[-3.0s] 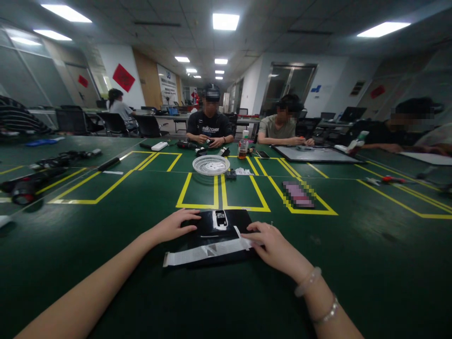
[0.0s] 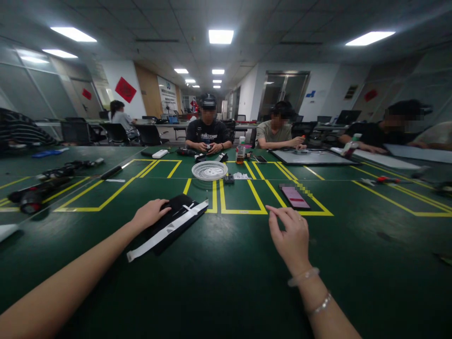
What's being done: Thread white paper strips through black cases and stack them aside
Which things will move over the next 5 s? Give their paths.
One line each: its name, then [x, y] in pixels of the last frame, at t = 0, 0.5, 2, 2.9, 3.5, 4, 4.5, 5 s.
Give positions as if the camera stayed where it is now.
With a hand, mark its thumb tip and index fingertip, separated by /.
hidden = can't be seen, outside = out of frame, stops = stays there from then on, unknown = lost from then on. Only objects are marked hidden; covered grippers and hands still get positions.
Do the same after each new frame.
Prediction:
glossy black flat case: [172, 222] [93, 226] [59, 234] [59, 234] [61, 232] [123, 221] [210, 231] [214, 241]
long white strip: [172, 227] [100, 227] hidden [203, 268] [212, 240] [234, 213] [236, 201] [209, 234]
left hand: [170, 208]/[168, 202] [87, 214]/[78, 217] unknown
right hand: [272, 214]/[266, 208] [266, 216]/[261, 211] [252, 226]/[246, 220] [226, 271]/[218, 258] [236, 246]/[230, 239] [248, 225]/[248, 216] [258, 221]/[257, 210] [238, 242]/[229, 236]

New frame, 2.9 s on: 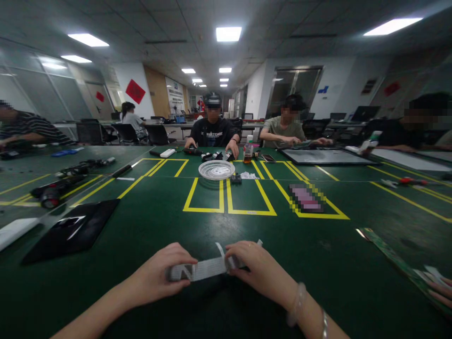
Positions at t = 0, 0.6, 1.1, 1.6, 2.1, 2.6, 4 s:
glossy black flat case: [74, 229] [76, 227] [133, 219] [218, 232] [221, 242] stops
long white strip: [210, 268] [219, 240] [242, 214] [244, 202] [217, 235] [223, 249] [227, 251]
left hand: [187, 278]/[198, 263] [91, 218]/[76, 221] [137, 217]/[133, 212] [207, 228]/[217, 221] [190, 213]/[192, 200] [184, 215]/[188, 209] [226, 226]/[229, 222]
right hand: [234, 273]/[226, 260] [244, 248]/[238, 241] [257, 227]/[257, 218] [268, 222]/[266, 211] [246, 243]/[237, 237] [248, 258]/[244, 258] [253, 253]/[247, 259]

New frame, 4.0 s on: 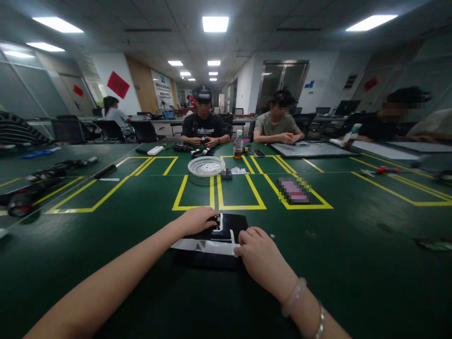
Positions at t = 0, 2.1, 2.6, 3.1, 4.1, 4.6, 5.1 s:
glossy black flat case: [214, 240] hidden [39, 238] [39, 238] [39, 238] [39, 238] [83, 225]
long white strip: [217, 248] hidden [64, 234] [100, 238] [197, 249] [215, 230] [223, 221]
right hand: [243, 248]/[238, 254] [244, 233]/[235, 231] [243, 236]/[233, 234] [241, 238]/[228, 232] [229, 254]/[216, 231] [231, 241]/[224, 221] [236, 233]/[232, 217]

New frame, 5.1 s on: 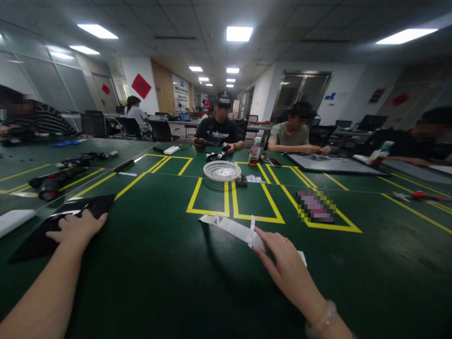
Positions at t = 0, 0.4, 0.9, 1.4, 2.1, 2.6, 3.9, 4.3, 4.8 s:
glossy black flat case: [105, 218] [126, 213] [214, 247] [210, 245] stops
long white strip: [244, 233] [249, 228] [240, 229] [223, 251] [215, 251] [217, 248] [214, 258] [214, 255] [213, 254]
right hand: [258, 249]/[254, 229] [263, 245]/[261, 225] [264, 250]/[260, 230] [242, 259]/[233, 244] [240, 265]/[230, 255] [254, 249]/[243, 233] [237, 278]/[230, 266] [245, 265]/[232, 254] [247, 265]/[227, 257]

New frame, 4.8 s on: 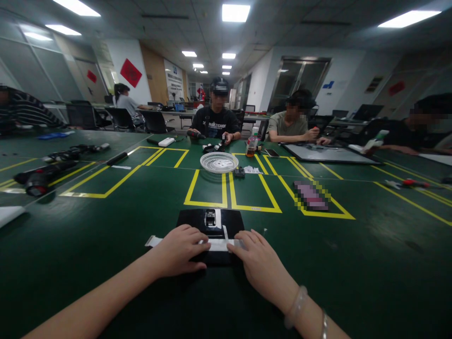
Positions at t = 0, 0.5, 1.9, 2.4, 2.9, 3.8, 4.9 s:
glossy black flat case: [210, 236] [210, 236] [117, 201] [46, 217] [49, 219] [49, 219] hidden
long white strip: [213, 245] [213, 245] [121, 206] [62, 215] [75, 214] [214, 245] [222, 232]
left hand: [204, 266]/[212, 247] [208, 269]/[214, 239] [129, 207]/[123, 200] [87, 210]/[63, 215] [99, 200]/[90, 201] [203, 251]/[208, 235] unknown
right hand: [246, 254]/[227, 247] [248, 251]/[228, 237] [254, 245]/[240, 230] [254, 246]/[239, 232] [253, 248]/[238, 233] [244, 258]/[231, 239] [251, 248]/[239, 230]

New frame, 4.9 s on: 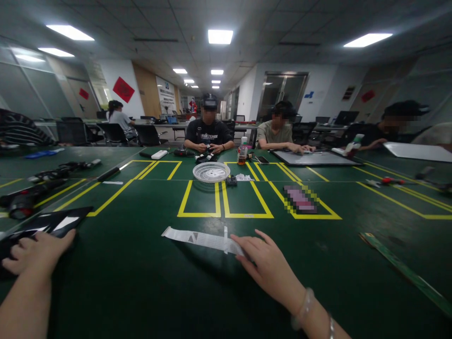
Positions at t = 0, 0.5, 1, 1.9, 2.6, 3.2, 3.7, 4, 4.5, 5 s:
glossy black flat case: hidden [44, 236] [74, 232] [209, 255] [214, 252] stops
long white strip: [214, 241] [215, 240] [218, 233] [256, 221] [207, 252] [211, 263] stops
right hand: [243, 256]/[230, 237] [243, 255]/[231, 235] [244, 248]/[236, 227] [265, 240]/[268, 223] [243, 262]/[225, 253] [243, 274]/[230, 268] [242, 267]/[228, 261] [243, 271]/[230, 272] [248, 260]/[231, 256] [244, 270]/[229, 270]

